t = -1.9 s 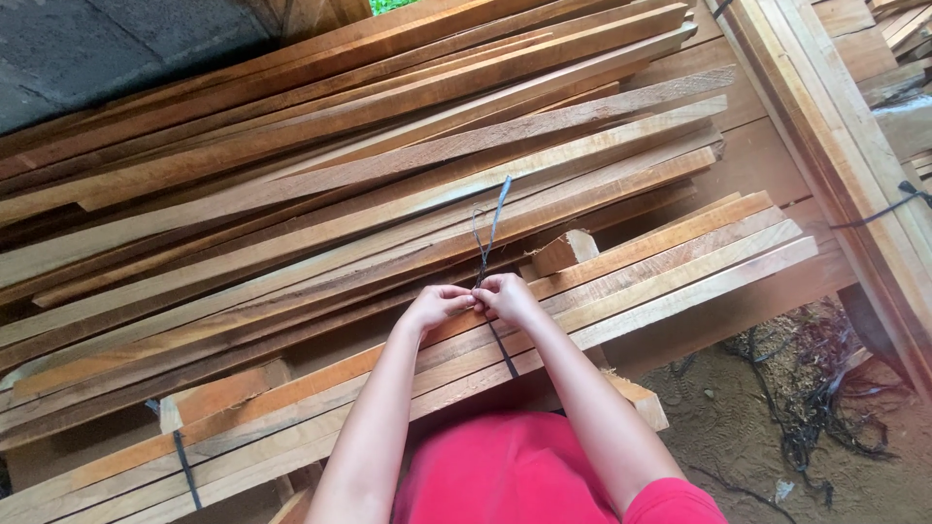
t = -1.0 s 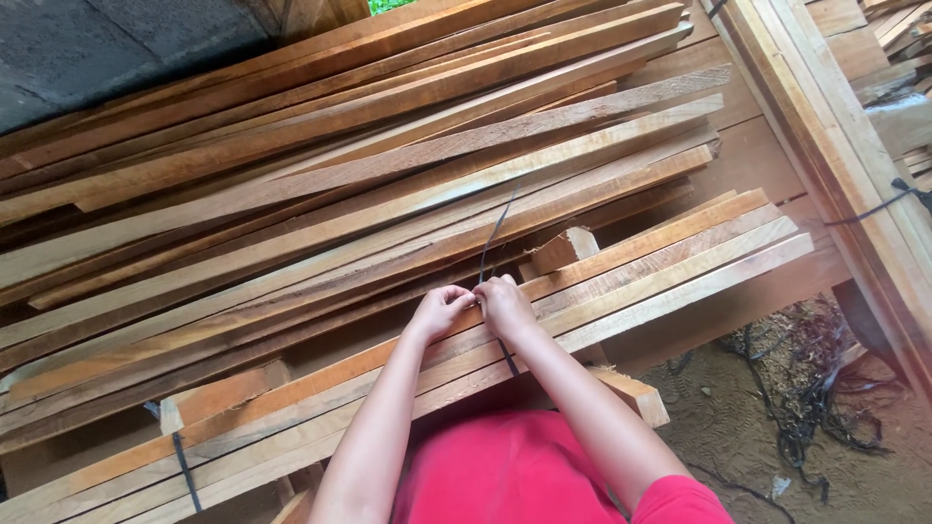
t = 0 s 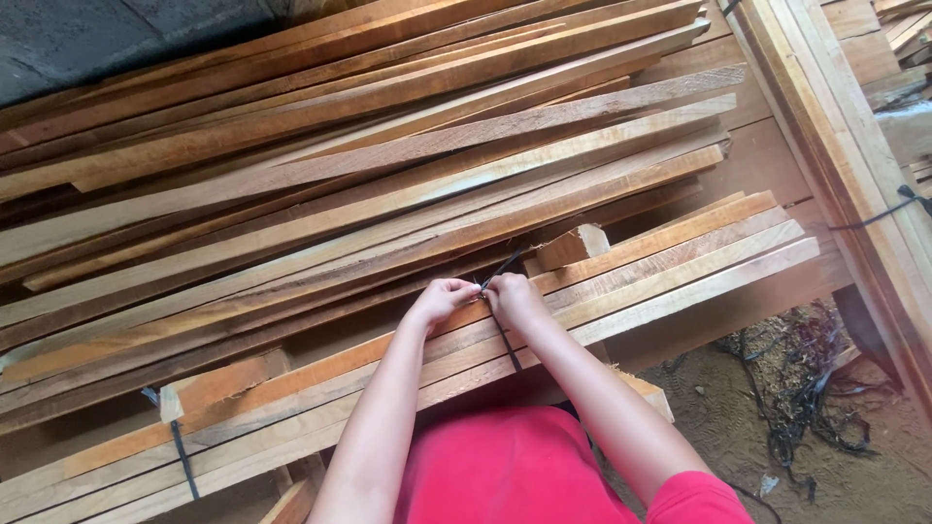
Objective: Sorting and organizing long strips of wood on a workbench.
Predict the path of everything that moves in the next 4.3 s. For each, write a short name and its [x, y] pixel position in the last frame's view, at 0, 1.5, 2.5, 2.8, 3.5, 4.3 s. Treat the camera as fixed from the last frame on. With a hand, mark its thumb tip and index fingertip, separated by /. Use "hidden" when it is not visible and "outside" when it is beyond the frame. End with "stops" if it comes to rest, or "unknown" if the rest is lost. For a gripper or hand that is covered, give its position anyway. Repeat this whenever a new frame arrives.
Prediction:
left hand: [478, 290]/[478, 289] [480, 275]/[477, 275] [490, 277]/[491, 274] [482, 263]/[486, 258] [496, 277]/[496, 275] [478, 277]/[477, 278]
right hand: [489, 293]/[489, 295] [492, 308]/[490, 307] [482, 308]/[478, 312] stops

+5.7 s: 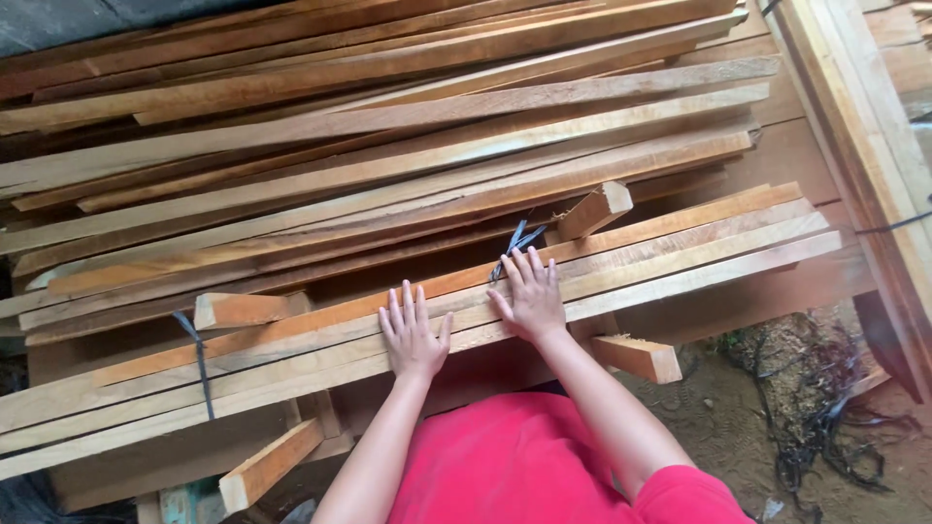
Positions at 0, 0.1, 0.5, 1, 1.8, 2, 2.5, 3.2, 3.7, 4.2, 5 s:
tied bundle of wood strips: [408, 329] [408, 329] [408, 329] [408, 329] [370, 316] [375, 322] [378, 343] [379, 309] [374, 308] stops
dark plastic twine: [510, 253] [510, 253] [510, 253] [510, 253] [510, 253] [521, 258] [523, 282] [533, 282] [532, 288] [532, 290] hidden
left hand: [450, 317]/[420, 290] [454, 317]/[421, 290] [455, 315]/[422, 286] [441, 365]/[414, 310] [422, 326]/[425, 310] [433, 346]/[424, 320] [294, 385]/[347, 379] [321, 344]/[366, 327] [392, 344]/[364, 273] [379, 322]/[366, 280] [346, 283]/[378, 298]
right hand: [489, 291]/[503, 257] [488, 294]/[503, 258] [489, 300]/[502, 266] [421, 295]/[424, 271] [384, 296]/[413, 280] [383, 314]/[409, 279] [396, 340]/[405, 289] [409, 325]/[401, 270] [421, 325]/[417, 269] [407, 323]/[421, 273] [363, 277]/[403, 279]

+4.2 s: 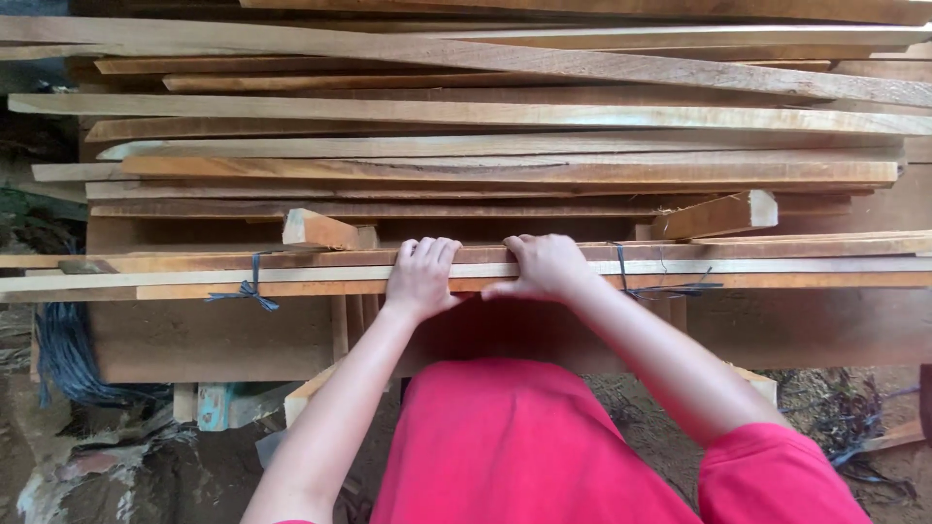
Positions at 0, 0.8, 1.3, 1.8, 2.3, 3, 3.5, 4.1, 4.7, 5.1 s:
tied bundle of wood strips: [459, 271] [456, 274] [439, 274] [455, 290] [455, 287] [455, 286] [455, 291] [455, 291] [450, 289] [452, 277]
dark plastic twine: [626, 285] hidden hidden [614, 257] [612, 253] [615, 255] [611, 257] [612, 257] [615, 264] [620, 288]
left hand: [456, 288]/[455, 243] [438, 242]/[457, 263] [419, 256]/[442, 276] [450, 288]/[452, 300] [462, 294]/[463, 308] [458, 295]/[463, 301] [403, 296]/[417, 300] [404, 294]/[417, 295] [396, 289]/[412, 302] [388, 330]/[406, 321]
right hand: [494, 295]/[511, 246] [454, 239]/[482, 247] [452, 229]/[472, 248] [464, 262]/[488, 251] [470, 278]/[501, 254] [469, 275]/[497, 247] [473, 281]/[495, 252] [470, 278]/[493, 255] [475, 288]/[477, 239] [501, 305]/[481, 255]

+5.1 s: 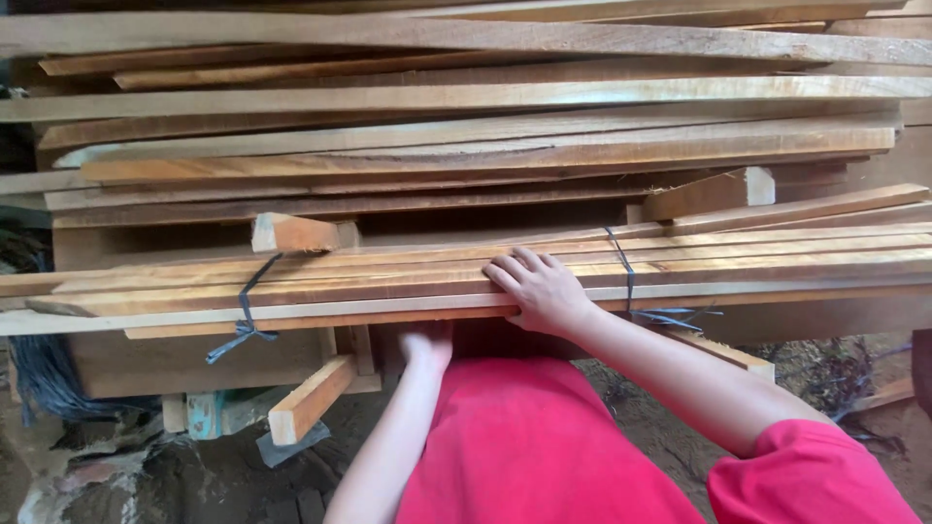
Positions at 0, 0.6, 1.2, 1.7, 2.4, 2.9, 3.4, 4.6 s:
tied bundle of wood strips: [459, 284] [459, 297] [463, 287] [469, 303] [472, 305] [512, 341] outside outside
dark plastic twine: [631, 291] [636, 294] [639, 290] [645, 312] [642, 312] [727, 340] outside outside
left hand: [397, 339]/[415, 330] [401, 338]/[419, 326] [390, 333]/[410, 321] [393, 325]/[415, 312] [423, 239]/[450, 222] [435, 380]/[466, 324] outside/[617, 517] outside
right hand: [511, 313]/[488, 264] [510, 322]/[500, 273] [523, 316]/[514, 249] [529, 326]/[533, 272] [531, 330]/[532, 273] [581, 365]/[582, 301] outside outside

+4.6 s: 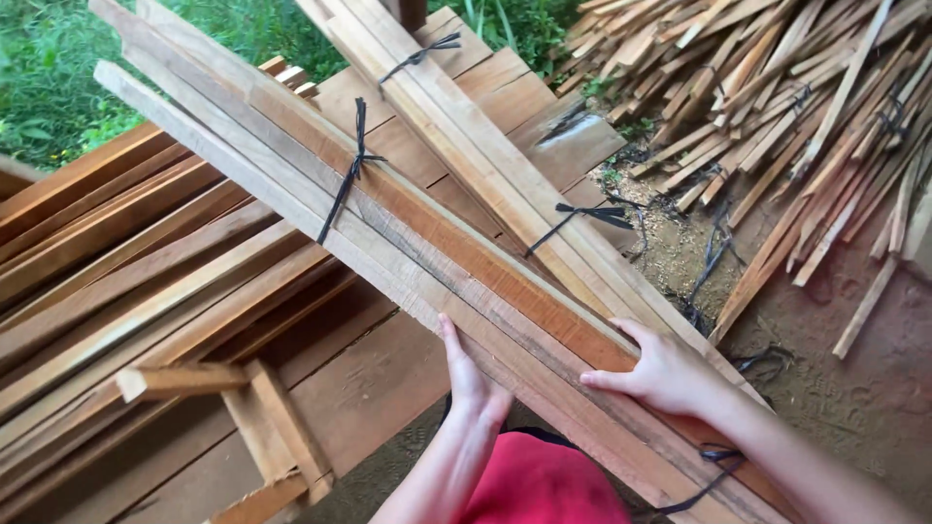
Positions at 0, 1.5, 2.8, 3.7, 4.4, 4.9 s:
tied bundle of wood strips: [488, 313] [496, 210] [479, 198] [429, 171] stops
dark plastic twine: [717, 466] [604, 311] [573, 308] [591, 290] [591, 290] hidden
left hand: [437, 320]/[480, 315] [471, 199]/[443, 218] [459, 210]/[479, 225] [419, 294]/[411, 277] outside outside
right hand: [587, 380]/[605, 330] [556, 213]/[561, 209] [540, 235]/[561, 217] [461, 316]/[468, 276] outside/[135, 508] outside/[108, 515]

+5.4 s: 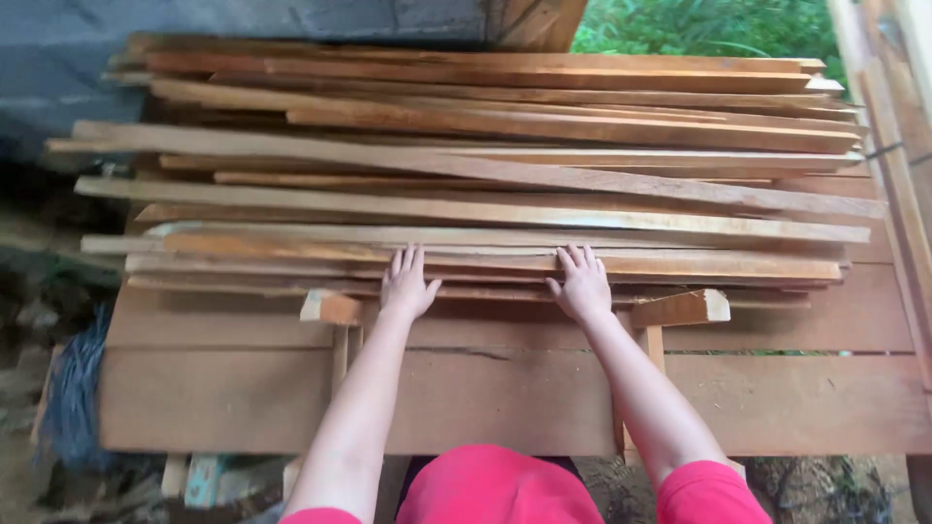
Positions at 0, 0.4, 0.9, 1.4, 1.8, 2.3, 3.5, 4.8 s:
orange-brown wood strip with bark edge: [495, 258] [495, 258] [500, 260] [491, 272] [501, 324] [514, 318] [489, 360] [486, 399]
left hand: [438, 281]/[420, 248] [438, 284]/[425, 245] [427, 270]/[423, 250] [404, 309]/[407, 280] [414, 391]/[417, 357] [428, 358]/[443, 335] [456, 371]/[447, 362] [455, 425]/[450, 404]
right hand: [548, 282]/[559, 249] [554, 265]/[564, 238] [563, 274]/[571, 247] [596, 310]/[607, 279] [599, 385]/[609, 355] [578, 357]/[582, 330] [527, 377]/[544, 373] [528, 428]/[541, 403]

